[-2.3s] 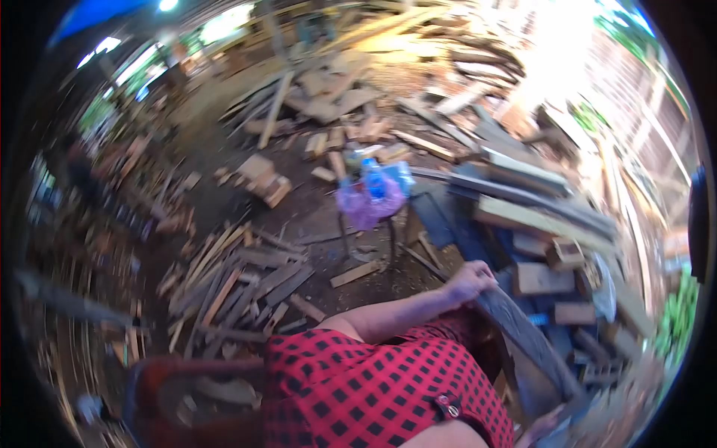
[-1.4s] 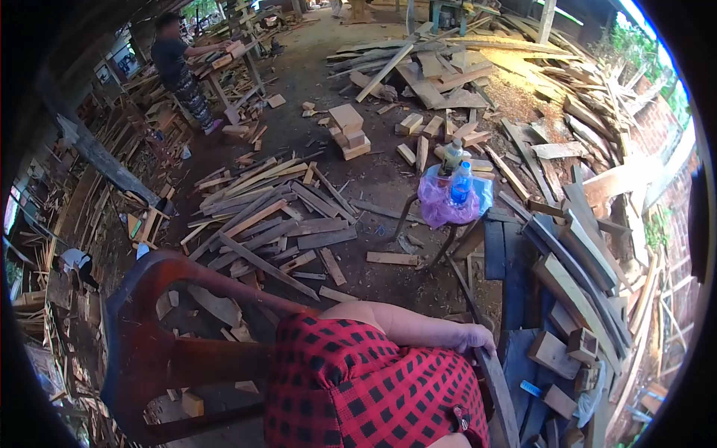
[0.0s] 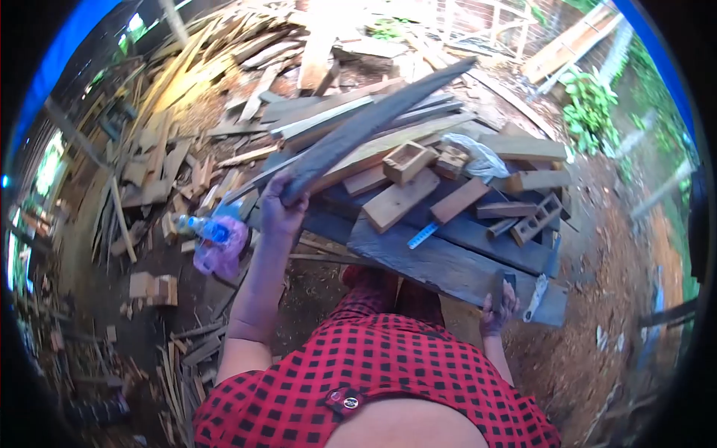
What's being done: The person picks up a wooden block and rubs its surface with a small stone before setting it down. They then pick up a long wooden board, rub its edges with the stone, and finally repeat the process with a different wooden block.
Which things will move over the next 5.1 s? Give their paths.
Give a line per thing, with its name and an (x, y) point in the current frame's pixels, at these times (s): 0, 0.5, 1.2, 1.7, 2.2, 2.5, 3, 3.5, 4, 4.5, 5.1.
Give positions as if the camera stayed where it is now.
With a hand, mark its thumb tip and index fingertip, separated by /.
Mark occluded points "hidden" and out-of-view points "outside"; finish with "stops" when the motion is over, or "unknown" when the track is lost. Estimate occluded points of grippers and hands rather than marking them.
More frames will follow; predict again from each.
thick light-brown wooden block: (522, 148) (522, 148) (522, 148) (522, 148) (526, 147) (529, 146) (550, 137) (517, 238) (479, 257) (469, 259) (472, 264)
small dark sanding stone: (503, 290) (502, 286) (500, 287) (499, 272) (496, 270) (496, 269) (495, 274) (497, 273) (535, 297) (444, 251) (540, 261)
left hand: (282, 173)/(289, 171) (317, 134)/(321, 133) (320, 149)/(307, 142) (486, 138)/(476, 123) (491, 158)/(486, 130) (498, 154)/(487, 132) (510, 111)/(500, 107) (470, 207)/(466, 179) (417, 263)/(414, 210) (416, 269)/(397, 205) (418, 278)/(393, 205)
right hand: (491, 296)/(502, 283) (486, 295)/(497, 281) (487, 294)/(498, 282) (489, 281)/(498, 268) (488, 280)/(499, 264) (488, 280)/(499, 264) (488, 282)/(500, 269) (489, 283)/(498, 272) (534, 303)/(531, 301) (431, 266)/(449, 241) (529, 266)/(541, 263)

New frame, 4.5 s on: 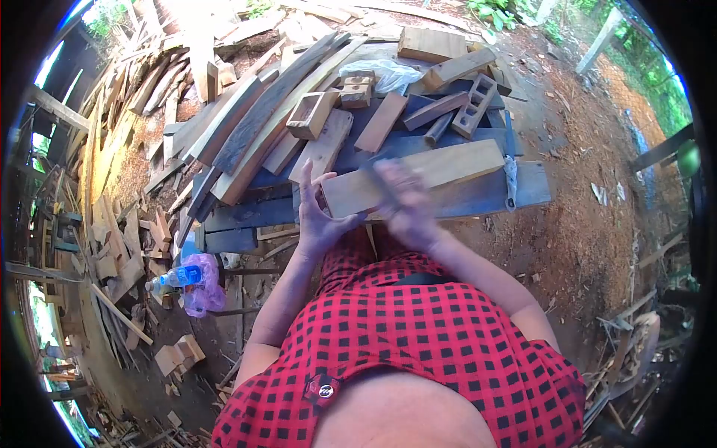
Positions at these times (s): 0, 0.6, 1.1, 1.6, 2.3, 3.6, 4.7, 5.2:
thick light-brown wooden block: (414, 177) (420, 180) (436, 179) (434, 183) (420, 182) (417, 180) (419, 184) (433, 175)
small dark sanding stone: (382, 181) (502, 144) (370, 201) (416, 176) (489, 144) (497, 136) (498, 147) (350, 205)
left hand: (364, 215)/(309, 162) (369, 222)/(303, 165) (369, 220)/(293, 172) (376, 228)/(303, 172) (360, 212)/(351, 196) (345, 228)/(348, 199) (352, 234)/(336, 178) (350, 231)/(335, 192)
right hand: (377, 203)/(382, 169) (492, 154)/(503, 145) (378, 223)/(369, 191) (408, 188)/(411, 163) (478, 154)/(492, 138) (490, 149)/(499, 136) (491, 154)/(494, 152) (357, 235)/(346, 206)

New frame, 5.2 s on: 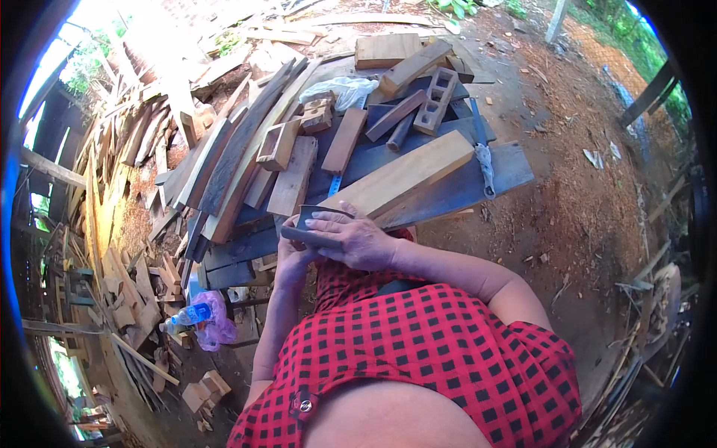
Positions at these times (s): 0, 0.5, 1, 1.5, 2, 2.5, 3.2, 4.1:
thick light-brown wooden block: (392, 183) (388, 195) (361, 186) (367, 183) (364, 189) (368, 183) (379, 175) (360, 186)
small dark sanding stone: (314, 227) (474, 135) (466, 127) (285, 227) (463, 118) (317, 210) (304, 230) (381, 171)
left hand: (323, 251)/(304, 217) (315, 234)/(318, 225) (316, 247)/(298, 212) (310, 254)/(299, 221) (317, 252)/(301, 217) (316, 255)/(299, 221) (308, 245)/(297, 218) (294, 244)/(298, 229)
right hand: (325, 254)/(311, 230) (466, 138)/(469, 146) (459, 136)/(461, 136) (298, 253)/(280, 225) (454, 132)/(464, 131) (326, 229)/(314, 209) (321, 247)/(302, 229) (379, 189)/(372, 170)

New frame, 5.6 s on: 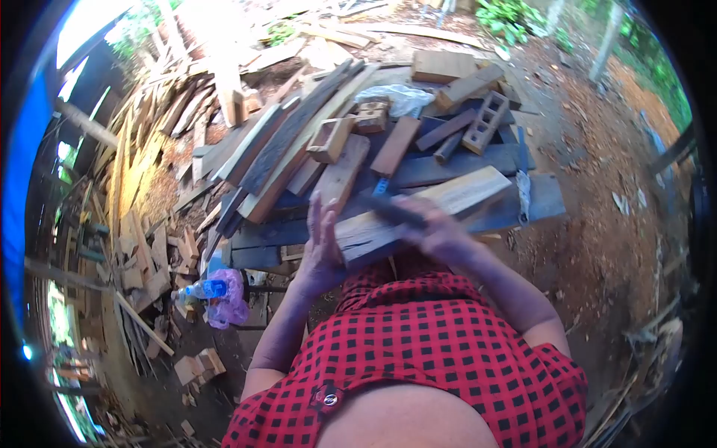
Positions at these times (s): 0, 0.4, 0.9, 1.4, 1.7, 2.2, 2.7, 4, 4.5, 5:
thick light-brown wooden block: (423, 213) (388, 234) (379, 251) (379, 256) (386, 261) (387, 262) (390, 251) (387, 227) stops
small dark sanding stone: (391, 211) (488, 172) (479, 168) (459, 169) (451, 180) (432, 203) (410, 230) (483, 171) stops
left hand: (365, 254)/(332, 202) (351, 266)/(346, 210) (348, 281)/(354, 246) (350, 285)/(351, 257) (348, 286)/(351, 260) (349, 288)/(353, 261) (352, 284)/(353, 258) (332, 249)/(341, 224) (333, 247)/(339, 216) (342, 263)/(335, 218)
right hand: (400, 233)/(394, 204) (480, 178)/(486, 174) (469, 182)/(473, 179) (431, 183)/(436, 169) (392, 194)/(394, 177) (363, 232)/(362, 209) (418, 239)/(418, 225) (475, 179)/(486, 172) (479, 176)/(491, 177) (474, 178)/(485, 172)

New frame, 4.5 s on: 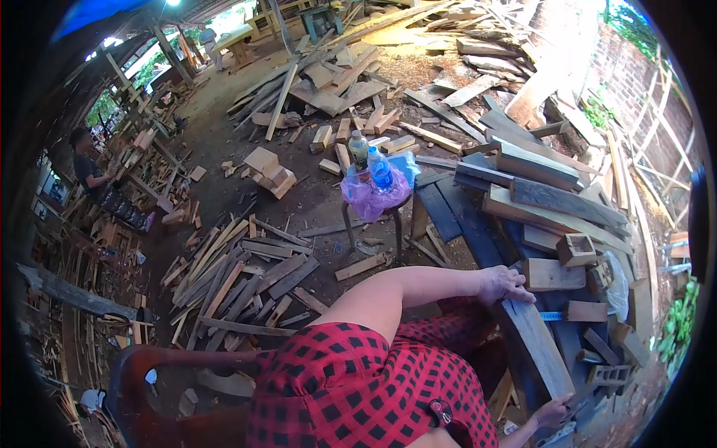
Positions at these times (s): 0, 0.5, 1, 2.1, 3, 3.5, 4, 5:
small dark sanding stone: (579, 395) (580, 395) (580, 400) (559, 368) (541, 351) (565, 363) (569, 370) (584, 404)
left hand: (500, 303)/(533, 301) (489, 319)/(529, 297) (499, 318)/(528, 293) stops
right hand: (572, 394)/(570, 403) (574, 392)/(577, 398) (573, 396)/(577, 402) (550, 365)/(565, 366) (535, 358)/(549, 347) (555, 369)/(566, 363) (560, 377)/(571, 371) (568, 399)/(578, 398)

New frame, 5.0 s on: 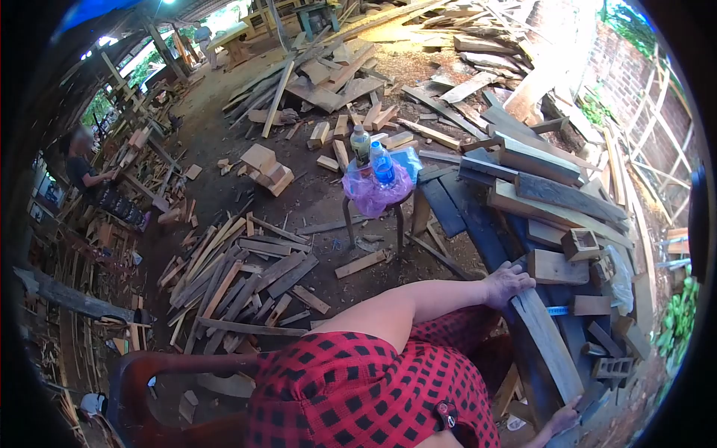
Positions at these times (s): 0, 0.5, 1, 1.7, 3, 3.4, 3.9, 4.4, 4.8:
thick light-brown wooden block: (544, 342) (552, 349) (545, 342) (544, 338) (551, 345) (557, 354) (562, 362) (579, 361) (626, 272)
small dark sanding stone: (590, 396) (535, 314) (576, 363) (589, 391) (566, 365) (582, 416) (580, 414) (577, 420) (582, 371)
left hand: (508, 314)/(532, 286) (510, 316)/(533, 285) (508, 317)/(532, 286) (509, 314)/(531, 286) (515, 320)/(536, 287) (514, 325)/(547, 299) (524, 327)/(556, 315) (540, 355)/(547, 335) (592, 282)/(591, 253)
right hand: (574, 392)/(585, 390) (530, 327)/(544, 313) (564, 367)/(573, 365) (573, 389)/(581, 389) (556, 371)/(573, 363) (578, 415)/(570, 417) (577, 413)/(565, 421) (573, 418)/(574, 416) (571, 374)/(585, 374)

